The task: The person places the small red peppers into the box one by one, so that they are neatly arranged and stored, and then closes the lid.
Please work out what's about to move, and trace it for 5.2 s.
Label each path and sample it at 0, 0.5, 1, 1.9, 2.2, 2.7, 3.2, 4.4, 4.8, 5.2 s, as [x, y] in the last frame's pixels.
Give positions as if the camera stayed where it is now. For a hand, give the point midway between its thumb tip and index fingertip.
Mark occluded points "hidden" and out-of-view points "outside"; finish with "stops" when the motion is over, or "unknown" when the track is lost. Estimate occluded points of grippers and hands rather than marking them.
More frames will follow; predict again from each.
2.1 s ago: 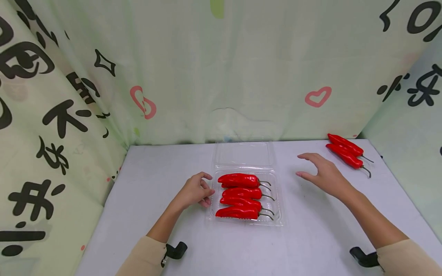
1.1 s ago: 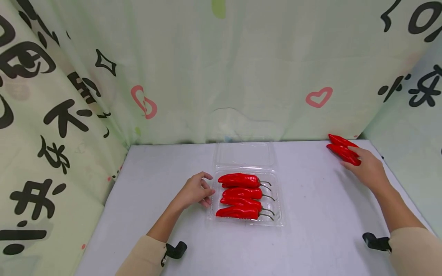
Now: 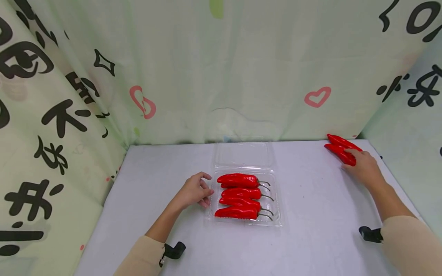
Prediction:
red chili pepper: [341, 154] [341, 155] [340, 156] [326, 160] [317, 160] [303, 161] [288, 165] [257, 177] [248, 181] [245, 183]
right hand: [348, 160] [347, 160] [349, 161] [335, 165] [326, 165] [313, 165] [300, 170] [270, 179] [263, 182] [258, 184]

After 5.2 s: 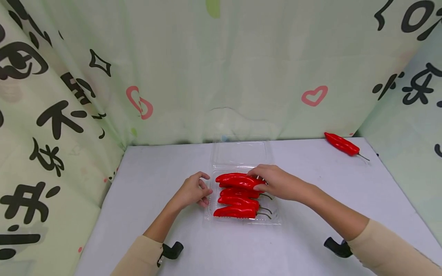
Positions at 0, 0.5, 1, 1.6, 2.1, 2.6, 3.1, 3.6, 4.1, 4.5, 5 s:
red chili pepper: [243, 182] [240, 187] [237, 190] stops
right hand: [257, 183] [253, 187] [249, 190] [249, 190] [249, 189] [251, 189] [263, 181] [287, 172] [312, 163] [329, 156] [344, 151]

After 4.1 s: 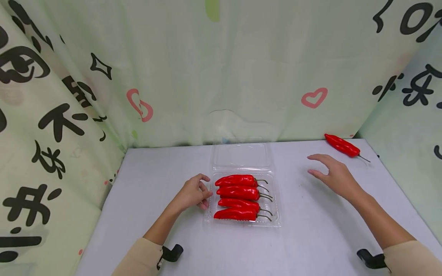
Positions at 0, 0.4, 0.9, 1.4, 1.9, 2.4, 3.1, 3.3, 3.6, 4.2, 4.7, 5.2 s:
red chili pepper: [343, 146] [343, 146] [341, 144] [341, 145] [340, 145] [339, 146] [337, 148] [337, 148] [338, 150] [335, 152] [328, 155] [315, 159]
right hand: [312, 164] [329, 158] [344, 152] [348, 150] [348, 150] [347, 152] [347, 150] [348, 153] [348, 154] [345, 156] [337, 160] [324, 163]

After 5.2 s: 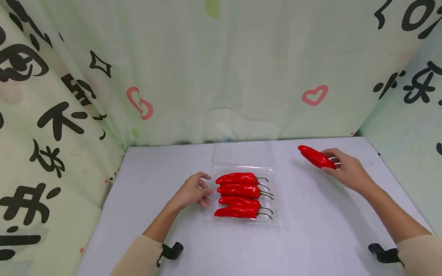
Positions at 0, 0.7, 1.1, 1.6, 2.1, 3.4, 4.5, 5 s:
red chili pepper: [316, 157] [290, 161] [274, 166] [255, 177] [242, 189] [240, 201] stops
right hand: [325, 161] [300, 164] [285, 168] [265, 179] [253, 189] [249, 202] [251, 192] [256, 171]

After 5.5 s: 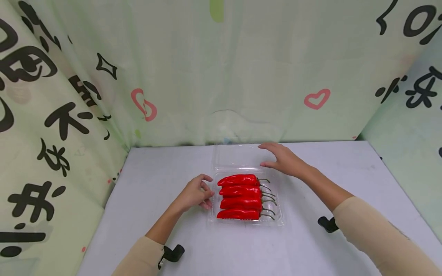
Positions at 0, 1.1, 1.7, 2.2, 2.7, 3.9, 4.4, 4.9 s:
red chili pepper: [241, 192] [241, 192] [241, 192] [241, 192] [243, 188] [245, 176] [245, 170] [245, 170]
red chili pepper: [242, 203] [242, 203] [242, 203] [242, 203] [243, 200] [246, 186] [245, 181] [245, 181]
clear plastic clamshell box: [246, 187] [246, 187] [246, 187] [246, 186] [245, 180] [249, 170] stops
left hand: [220, 185] [220, 185] [220, 186] [220, 185] [222, 182] [225, 172] [225, 169] [225, 167]
right hand: [265, 156] [275, 143] [274, 146] [275, 140] [278, 134] [287, 130] [289, 141] [291, 155]

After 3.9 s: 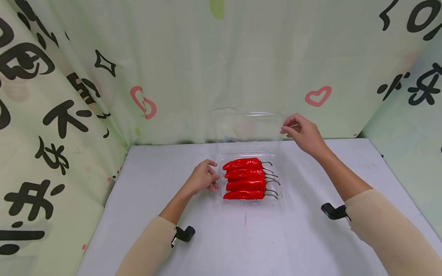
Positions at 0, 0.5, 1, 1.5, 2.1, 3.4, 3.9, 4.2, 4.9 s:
left hand: [225, 170] [225, 167] [225, 165] [224, 164] [220, 165] [224, 190] [224, 194] stops
right hand: [287, 128] [290, 139] [292, 153] [292, 167] [292, 173] [289, 183] [289, 183] [290, 184] [288, 191]

